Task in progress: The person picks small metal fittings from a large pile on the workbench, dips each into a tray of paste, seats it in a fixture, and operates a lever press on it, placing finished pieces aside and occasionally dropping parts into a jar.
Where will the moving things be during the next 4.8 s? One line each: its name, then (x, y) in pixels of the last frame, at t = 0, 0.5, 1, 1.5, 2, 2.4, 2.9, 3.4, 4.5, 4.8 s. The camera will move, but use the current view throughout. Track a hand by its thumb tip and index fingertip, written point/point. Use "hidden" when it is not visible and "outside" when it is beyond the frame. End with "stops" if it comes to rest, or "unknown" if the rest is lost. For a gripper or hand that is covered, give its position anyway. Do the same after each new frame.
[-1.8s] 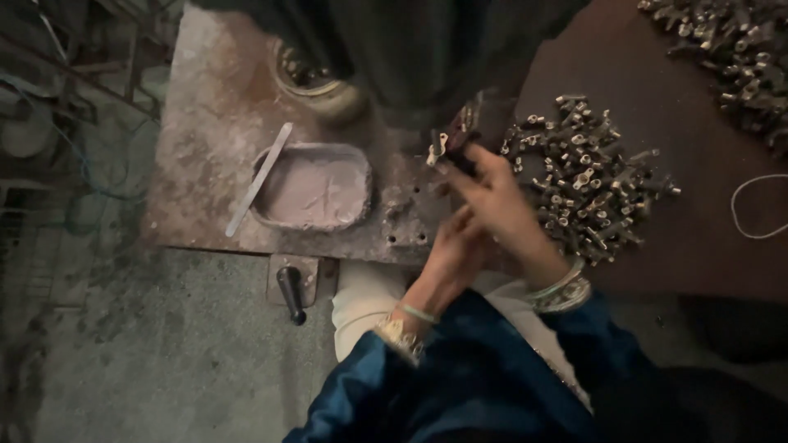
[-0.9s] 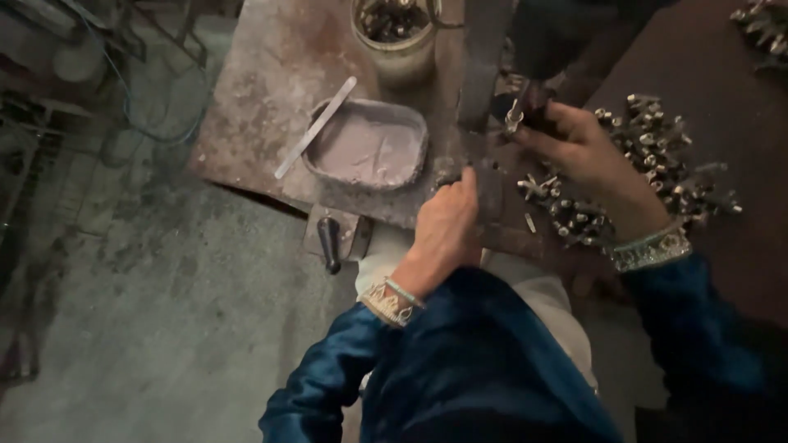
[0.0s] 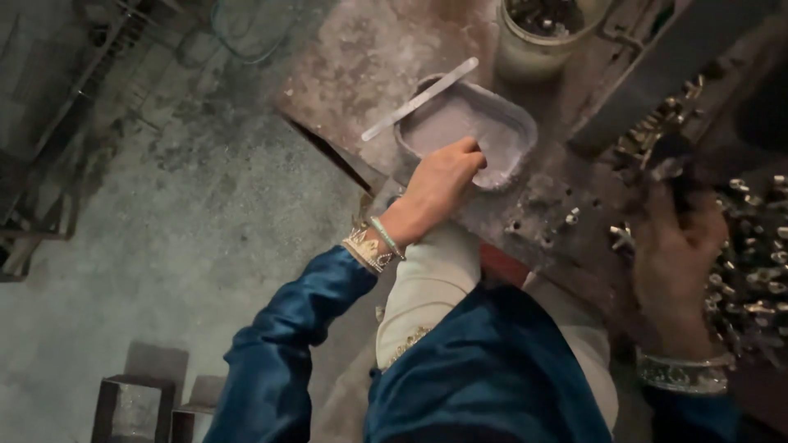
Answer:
brass valve fitting: (667, 170) (657, 172) (638, 165) (633, 169) (648, 164) (627, 160) (690, 141) hidden hidden hidden
brass valve fitting: (570, 219) (570, 219) (570, 219) (570, 219) (570, 219) (574, 208) (579, 196) (583, 186) (583, 193) (618, 169)
small metal valve plug: (480, 170) (483, 179) (523, 222) (540, 224) (546, 213) (546, 213) (546, 213) (546, 213) hidden hidden
left hand: (471, 175)/(482, 164) (478, 169)/(482, 166) (513, 233)/(515, 220) (538, 225)/(536, 207) (530, 208)/(529, 178) (594, 182)/(591, 129) (639, 164)/(655, 108) (553, 183)/(558, 163) (575, 209)/(575, 187) (612, 185)/(601, 152)
right hand: (657, 186)/(661, 185) (647, 185)/(645, 189) (635, 179)/(634, 183) (635, 181)/(634, 181) (637, 180)/(632, 185) (629, 179)/(624, 170) (630, 186)/(639, 160) (588, 207)/(593, 201) (589, 216)/(597, 198) (618, 195)/(616, 181)

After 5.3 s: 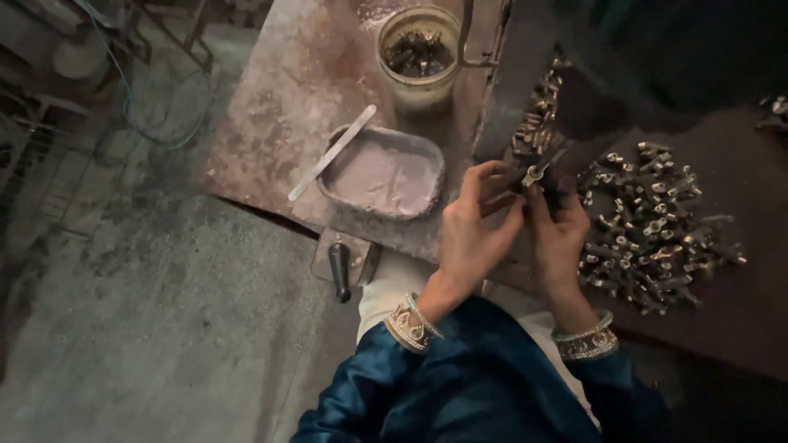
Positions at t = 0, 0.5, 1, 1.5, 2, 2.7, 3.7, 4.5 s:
brass valve fitting: (533, 176) (545, 158) (528, 164) (525, 165) (540, 152) (547, 150) (573, 172) (554, 168)
brass valve fitting: hidden hidden hidden (520, 274) (516, 230) (489, 234) stops
small metal valve plug: hidden hidden hidden hidden hidden hidden (425, 208) (470, 254)
left hand: (521, 200)/(503, 162) (500, 219)/(493, 186) (567, 192)/(589, 179) (529, 283)/(535, 268) (502, 273)/(528, 233) (534, 250)/(530, 237) (418, 205)/(421, 198) (472, 262)/(470, 249)
right hand: (534, 189)/(541, 167) (533, 179)/(534, 170) (528, 184)/(536, 174) (497, 171)/(504, 153) (498, 187)/(508, 160) (499, 155)/(503, 152) (545, 148)/(557, 168) (525, 142)/(550, 167)

